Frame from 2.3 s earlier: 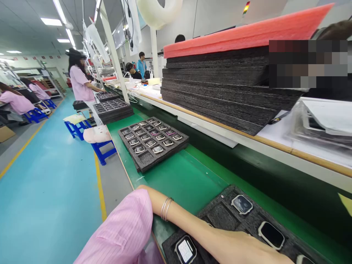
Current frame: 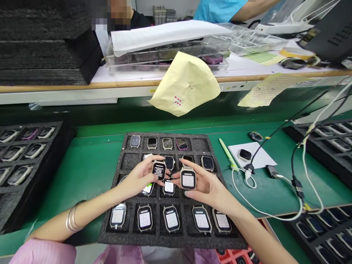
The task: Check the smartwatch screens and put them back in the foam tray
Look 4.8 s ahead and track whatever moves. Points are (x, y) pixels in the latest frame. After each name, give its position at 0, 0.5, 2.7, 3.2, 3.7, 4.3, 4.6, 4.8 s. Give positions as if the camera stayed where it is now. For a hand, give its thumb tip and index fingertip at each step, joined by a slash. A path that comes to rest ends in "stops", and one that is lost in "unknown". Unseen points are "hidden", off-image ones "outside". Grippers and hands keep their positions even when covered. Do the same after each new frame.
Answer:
silver smartwatch: (159, 171) (157, 171) hidden (127, 174) stops
silver smartwatch: (188, 179) (188, 186) (194, 203) stops
silver smartwatch: (147, 157) (147, 157) (155, 168) (68, 133) (131, 150) (161, 162) stops
silver smartwatch: (208, 163) (208, 163) (224, 176) (213, 167) (205, 159) (200, 165) (196, 164) (196, 164)
left hand: (162, 176)/(166, 159) (166, 169)/(167, 161) (158, 164)/(157, 162) (46, 127)/(62, 117) (131, 142)/(137, 135) (165, 166)/(170, 154) (168, 168)/(170, 153) (168, 169)/(172, 154)
right hand: (187, 192)/(180, 160) (189, 194)/(181, 175) (223, 168)/(213, 164) unknown

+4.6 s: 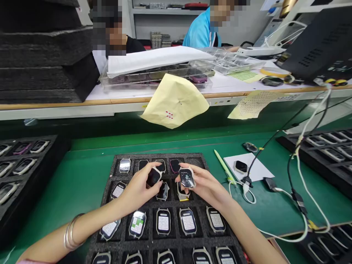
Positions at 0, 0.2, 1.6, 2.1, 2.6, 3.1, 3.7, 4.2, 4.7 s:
silver smartwatch: (154, 177) (155, 178) (156, 186) (155, 183) (156, 180) (156, 183) (158, 185) (153, 188) (144, 185)
silver smartwatch: (187, 178) (187, 178) (182, 184) (186, 181) (182, 181) (182, 185) (182, 187) (203, 186) hidden
left hand: (159, 182)/(162, 166) (160, 184)/(164, 166) (161, 191)/(167, 173) (159, 187)/(164, 168) (161, 190)/(162, 171) (156, 189)/(163, 170) (159, 189)/(164, 173) (159, 186)/(160, 177) (148, 198)/(151, 174)
right hand: (192, 176)/(180, 163) (191, 177)/(180, 164) (184, 187)/(178, 171) (188, 186)/(182, 170) (186, 182)/(177, 167) (183, 186)/(175, 169) (180, 195)/(175, 169) (201, 192)/(196, 177) (183, 189)/(178, 184)

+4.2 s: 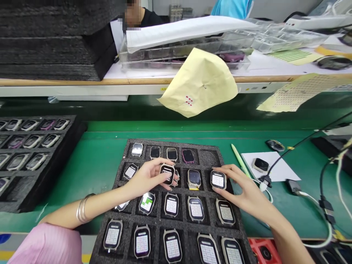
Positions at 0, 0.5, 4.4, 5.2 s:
silver smartwatch: (167, 175) (157, 171) hidden hidden
silver smartwatch: (177, 180) (177, 180) (180, 168) (172, 165)
smartwatch with yellow tag: (194, 179) (194, 179) (215, 175) (199, 169)
left hand: (173, 173)/(174, 165) (161, 183)/(165, 161) (184, 170)/(177, 160) (177, 171)/(180, 162)
right hand: (215, 186)/(212, 170) (197, 180)/(191, 174) (220, 184)/(202, 161) (202, 172)/(195, 156)

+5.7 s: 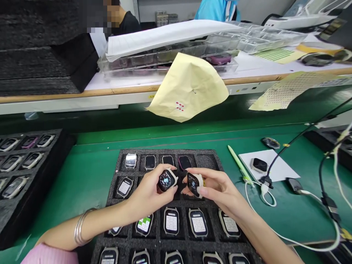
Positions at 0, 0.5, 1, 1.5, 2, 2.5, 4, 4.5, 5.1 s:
silver smartwatch: (167, 180) (167, 181) (167, 179) (168, 180) (169, 184) (161, 182) hidden hidden (162, 185)
left hand: (174, 187)/(177, 173) (174, 190)/(178, 174) (174, 187)/(179, 177) (180, 190)/(175, 177) (168, 192)/(176, 177) (174, 192)/(171, 178) unknown
right hand: (196, 188)/(187, 170) (195, 188)/(187, 169) (201, 189)/(192, 169) (202, 177)/(189, 161) (201, 178)/(188, 168) (199, 188)/(186, 170) unknown

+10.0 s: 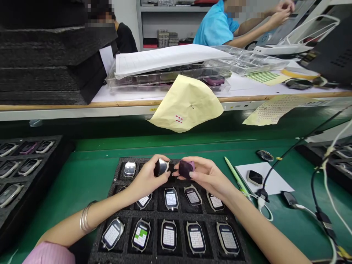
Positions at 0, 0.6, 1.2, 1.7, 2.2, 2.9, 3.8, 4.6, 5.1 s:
pale gold smartwatch: (161, 167) (165, 176) (164, 178) (165, 179) (165, 180) (166, 173) (161, 177) stops
purple smartwatch: (186, 169) (187, 175) (186, 177) (186, 178) (188, 180) (186, 173) (184, 178) (185, 181) (186, 181)
left hand: (169, 172)/(169, 162) (171, 181)/(173, 167) (169, 183)/(173, 172) (170, 182)/(174, 169) (168, 184)/(175, 170) (166, 176)/(170, 163) (169, 182)/(171, 170) stops
right hand: (190, 173)/(182, 158) (193, 178)/(182, 163) (188, 183)/(181, 166) (189, 184)/(181, 168) (191, 186)/(183, 170) (187, 174)/(179, 157) (186, 183)/(178, 167) (188, 183)/(178, 167) (190, 183)/(180, 167)

